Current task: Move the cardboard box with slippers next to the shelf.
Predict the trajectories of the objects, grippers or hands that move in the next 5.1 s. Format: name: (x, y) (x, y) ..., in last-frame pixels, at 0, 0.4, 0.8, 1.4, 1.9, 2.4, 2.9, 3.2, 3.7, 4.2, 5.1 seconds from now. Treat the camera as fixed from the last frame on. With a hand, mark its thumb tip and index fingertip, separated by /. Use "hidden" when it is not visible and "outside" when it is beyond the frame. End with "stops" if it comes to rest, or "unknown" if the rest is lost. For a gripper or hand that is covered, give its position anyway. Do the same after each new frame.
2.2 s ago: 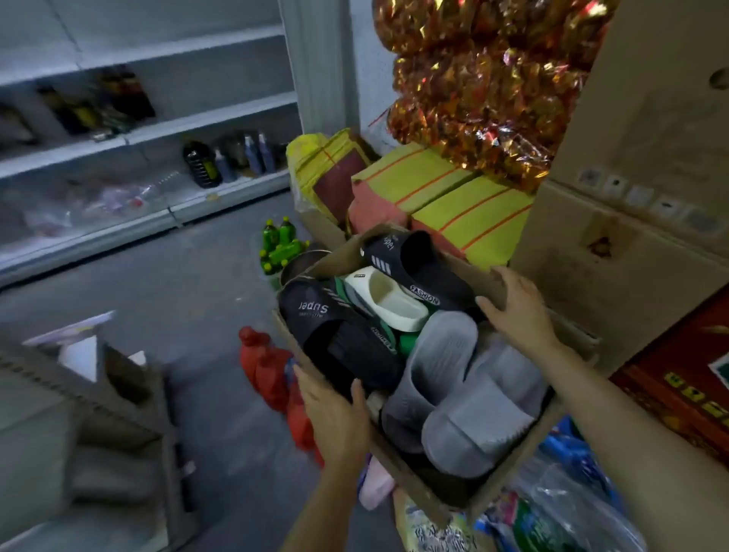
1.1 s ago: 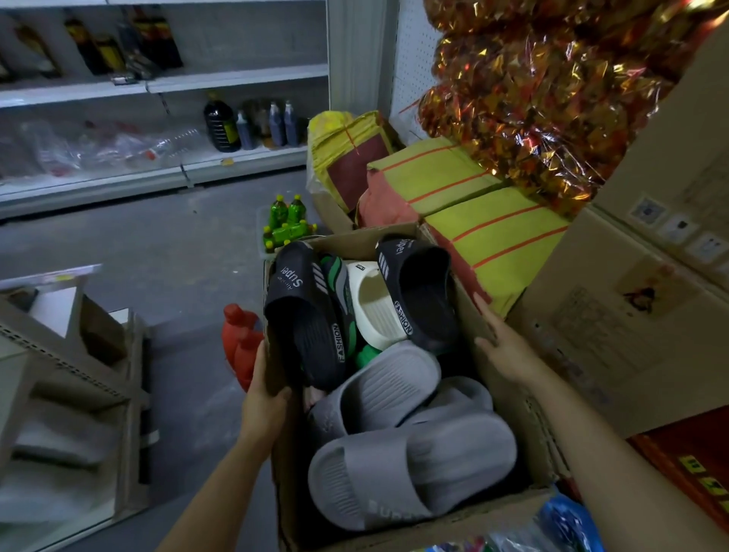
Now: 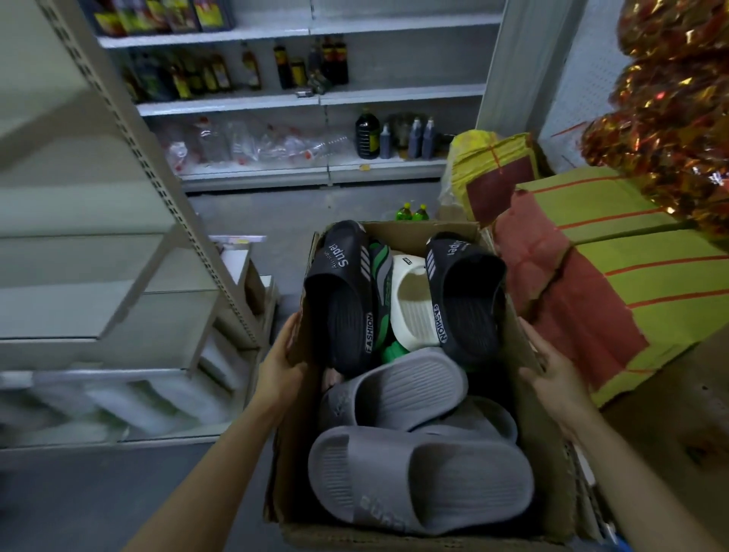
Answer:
cardboard box of plastic slides: (416, 387) (297, 404) (174, 457) (203, 551) outside outside outside outside outside outside outside
left hand: (300, 373)/(298, 316) (194, 407)/(189, 342) (82, 469)/(68, 396) outside/(59, 511) outside outside outside outside outside outside outside
right hand: (521, 372)/(516, 317) (425, 362)/(411, 310) (339, 382)/(314, 328) (345, 427)/(321, 379) (281, 497)/(243, 452) (68, 522)/(18, 497) outside outside outside outside outside

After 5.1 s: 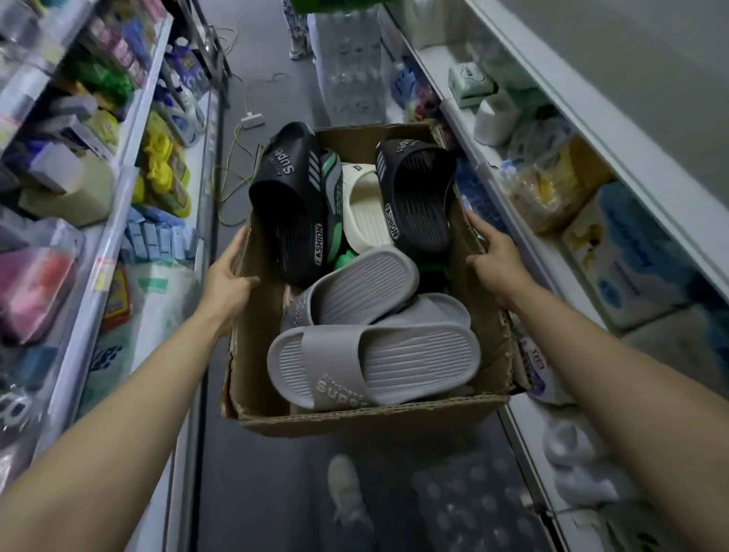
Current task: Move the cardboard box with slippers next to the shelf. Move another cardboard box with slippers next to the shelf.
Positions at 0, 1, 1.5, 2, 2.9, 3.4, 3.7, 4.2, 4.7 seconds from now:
cardboard box of plastic slides: (367, 282) (356, 159) (355, 154) (355, 155) (362, 74) (362, 74) hidden hidden hidden
left hand: (257, 281)/(246, 227) (292, 171)/(292, 138) (293, 171)/(294, 134) (296, 171)/(290, 137) (439, 83)/(457, 32) (588, 115)/(662, 59) outside unknown
right hand: (474, 260)/(467, 211) (425, 170)/(427, 141) (420, 170)/(423, 144) (418, 173)/(425, 144) (468, 98)/(500, 66) (658, 150)/outside outside unknown

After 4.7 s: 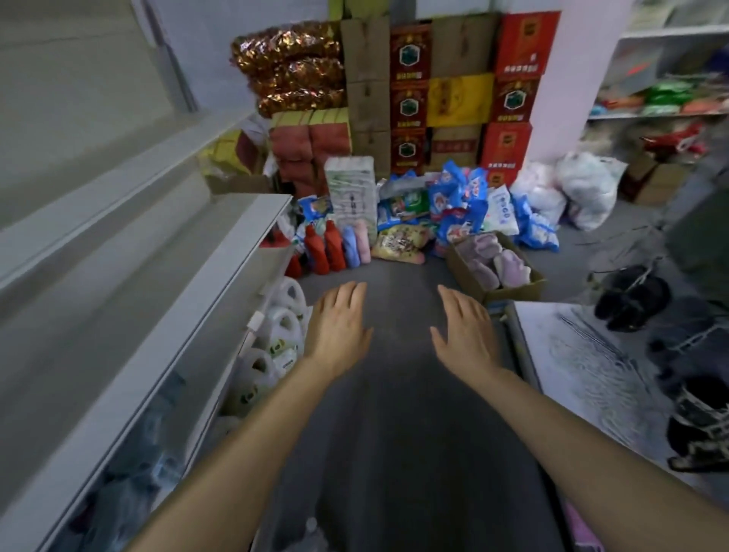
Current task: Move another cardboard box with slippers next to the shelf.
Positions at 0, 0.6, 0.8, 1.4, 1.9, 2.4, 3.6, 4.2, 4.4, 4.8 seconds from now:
cardboard box of purple plush slippers: (493, 269) (493, 269) (493, 269) (493, 269) (493, 269) (493, 269) (487, 269) (482, 263) (475, 260) (454, 253)
left hand: (371, 328)/(362, 284) (426, 222)/(421, 198) (430, 200)/(428, 180) (467, 171)/(474, 160) (490, 173)/(501, 167) (504, 207)/(515, 208) (516, 258)/(525, 263) (510, 255)/(521, 260) (503, 251)/(514, 255) (488, 248)/(499, 252)
right hand: (432, 324)/(444, 282) (478, 227)/(486, 206) (471, 208)/(481, 195) (493, 195)/(505, 188) (498, 203)/(513, 200) (483, 232)/(497, 236) (464, 267)/(466, 277) (458, 272)/(464, 280) (450, 268)/(456, 273) (430, 262)/(436, 269)

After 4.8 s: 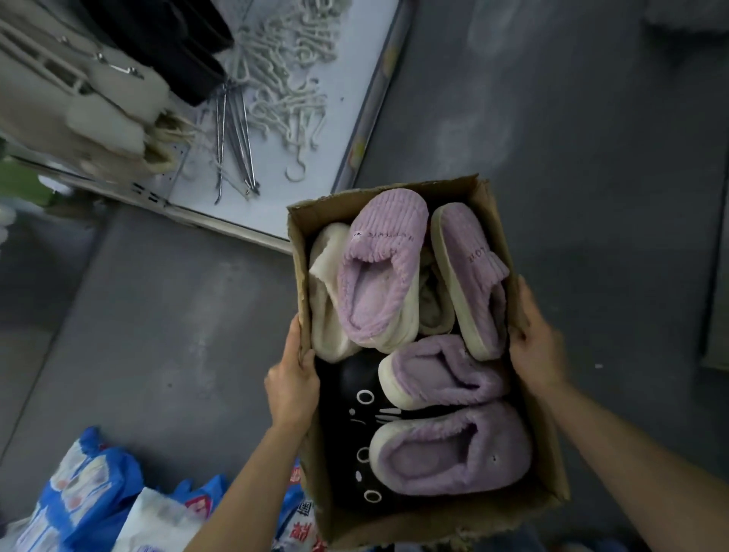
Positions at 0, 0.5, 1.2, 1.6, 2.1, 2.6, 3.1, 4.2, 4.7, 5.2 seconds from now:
cardboard box of purple plush slippers: (419, 362) (532, 251) outside outside outside outside outside outside outside outside
left hand: (309, 352)/(293, 313) (414, 186)/(405, 129) outside outside outside outside outside outside outside outside
right hand: (519, 331)/(525, 276) (686, 235)/outside outside outside outside outside outside outside outside outside

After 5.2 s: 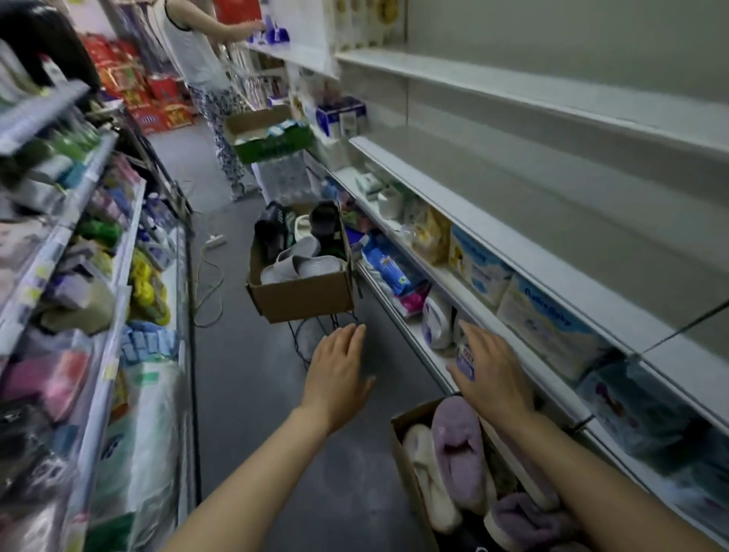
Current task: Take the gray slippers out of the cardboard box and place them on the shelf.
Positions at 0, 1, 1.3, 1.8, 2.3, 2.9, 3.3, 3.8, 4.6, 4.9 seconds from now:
gray slide slipper: (296, 252) (296, 252) (296, 252) (296, 252) (296, 252) (296, 252) (297, 253) (295, 231) (292, 181) (291, 165)
gray slide slipper with Super lettering: (303, 269) (303, 269) (303, 269) (303, 269) (303, 269) (303, 269) (298, 269) (291, 248) (305, 194) (317, 181)
left hand: (376, 370)/(362, 320) (266, 235)/(261, 201) (254, 220)/(254, 194) (271, 217)/(279, 199) (288, 232)/(291, 228) (281, 269)/(290, 256) (281, 267)/(289, 254) (303, 218)/(300, 234) (291, 167)/(309, 172) (287, 145)/(308, 155)
right hand: (445, 367)/(461, 325) (323, 239)/(339, 211) (309, 234)/(325, 209) (313, 231)/(332, 215) (316, 248)/(338, 238) (296, 265)/(318, 262) (284, 268)/(302, 272) (295, 247)/(297, 249) (309, 176)/(316, 182) (313, 153)/(335, 167)

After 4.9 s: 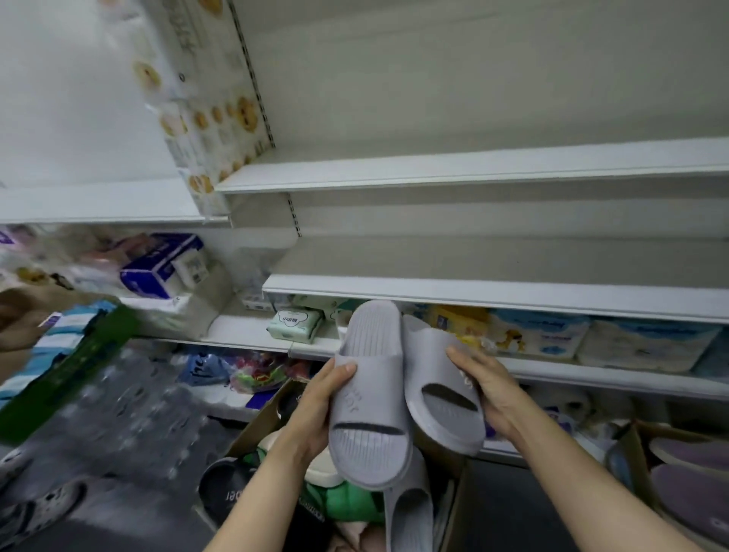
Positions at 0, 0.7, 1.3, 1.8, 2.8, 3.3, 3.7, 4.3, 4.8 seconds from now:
gray slide slipper: (370, 394) (300, 237) (271, 165) (289, 168) (297, 161) (291, 163) stops
gray slide slipper with Super lettering: (442, 385) (372, 225) (335, 166) (345, 167) (337, 161) stops
left hand: (360, 368)/(365, 356) (291, 211)/(294, 197) (260, 136)/(264, 139) (279, 133)/(280, 149) (314, 148)/(281, 130) (303, 141)/(275, 120) (299, 126)/(264, 76) (359, 248)/(332, 187) (404, 417)/(425, 384)
right hand: (445, 351)/(441, 345) (357, 196)/(387, 182) (317, 137)/(341, 137) (328, 131)/(351, 141) (312, 158)/(346, 134) (316, 140)/(354, 108) (320, 130)/(354, 81) (387, 234)/(424, 177) (423, 362)/(456, 325)

